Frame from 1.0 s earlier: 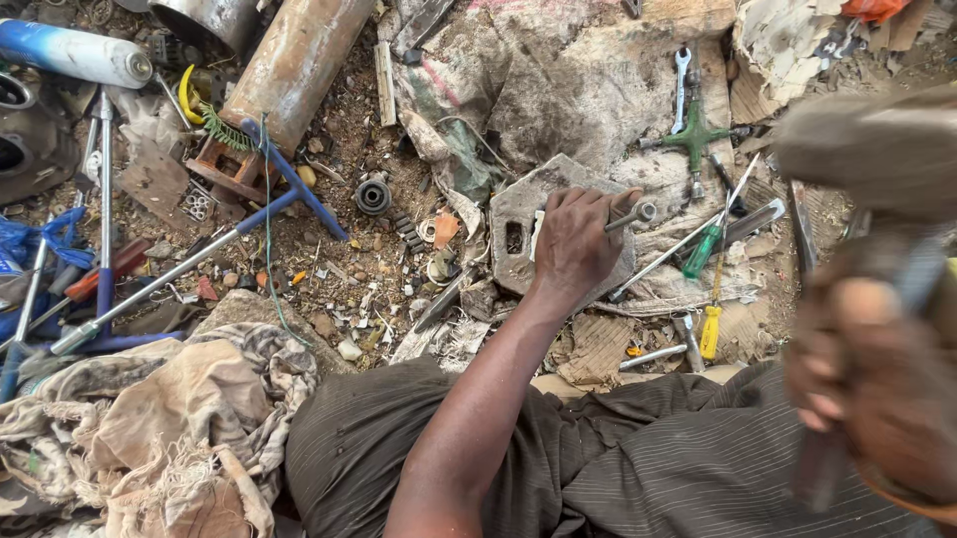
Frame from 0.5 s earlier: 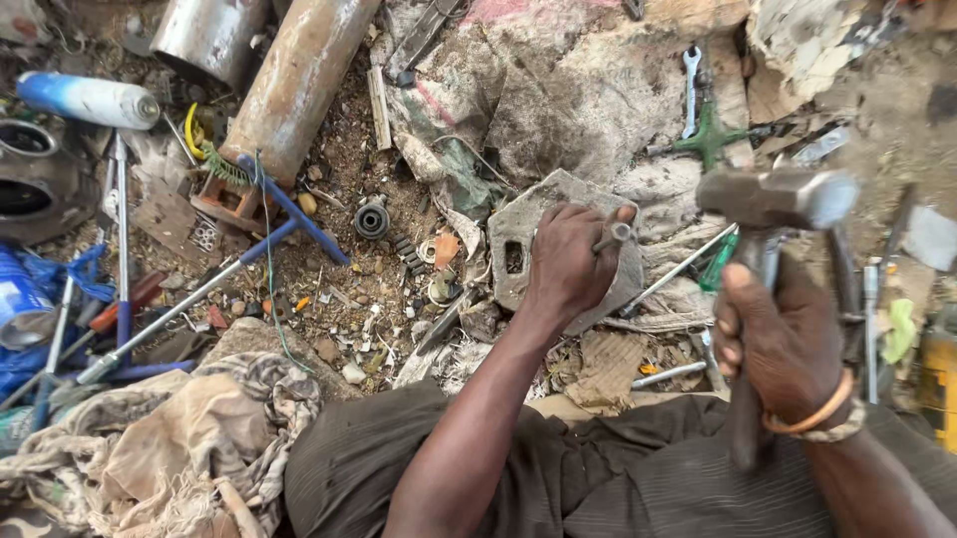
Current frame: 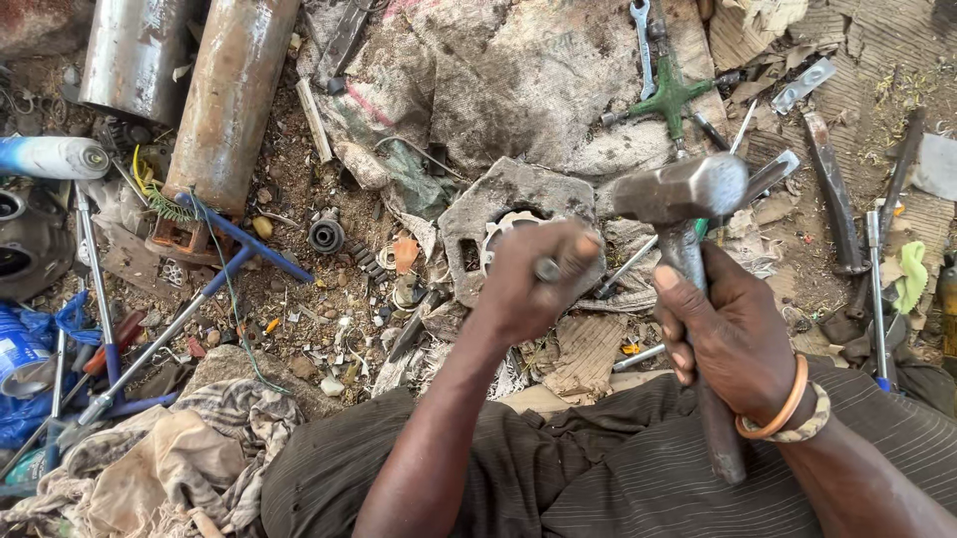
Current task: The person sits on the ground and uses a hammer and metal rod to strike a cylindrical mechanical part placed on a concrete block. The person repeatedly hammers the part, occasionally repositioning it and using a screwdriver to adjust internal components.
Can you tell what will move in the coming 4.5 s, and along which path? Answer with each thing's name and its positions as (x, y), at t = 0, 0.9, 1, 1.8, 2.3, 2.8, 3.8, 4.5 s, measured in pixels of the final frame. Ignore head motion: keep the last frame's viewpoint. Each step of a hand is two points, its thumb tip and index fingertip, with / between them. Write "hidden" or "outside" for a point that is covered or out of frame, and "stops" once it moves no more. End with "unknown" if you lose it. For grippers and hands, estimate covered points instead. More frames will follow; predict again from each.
steel sledge hammer: (685, 262) (708, 309) (785, 274) (828, 284) (924, 302) (836, 331) (776, 278) (742, 251)
metal rod with socket end: (547, 271) (588, 248) (596, 244) (638, 273) (646, 267) (631, 257) (616, 240) (567, 187)
left hand: (595, 243)/(578, 270) (612, 213)/(588, 243) (610, 209)/(591, 237) (639, 235)/(615, 255) (637, 226)/(614, 246) (625, 218)/(614, 231) (613, 205)/(601, 227) (579, 178)/(596, 204)
right hand: (667, 276)/(659, 277) (716, 354)/(715, 343) (763, 331)/(760, 327) (823, 334)/(792, 321) (829, 359)/(827, 333) (801, 388)/(811, 347) (737, 323)/(738, 324) (731, 272)/(727, 285)

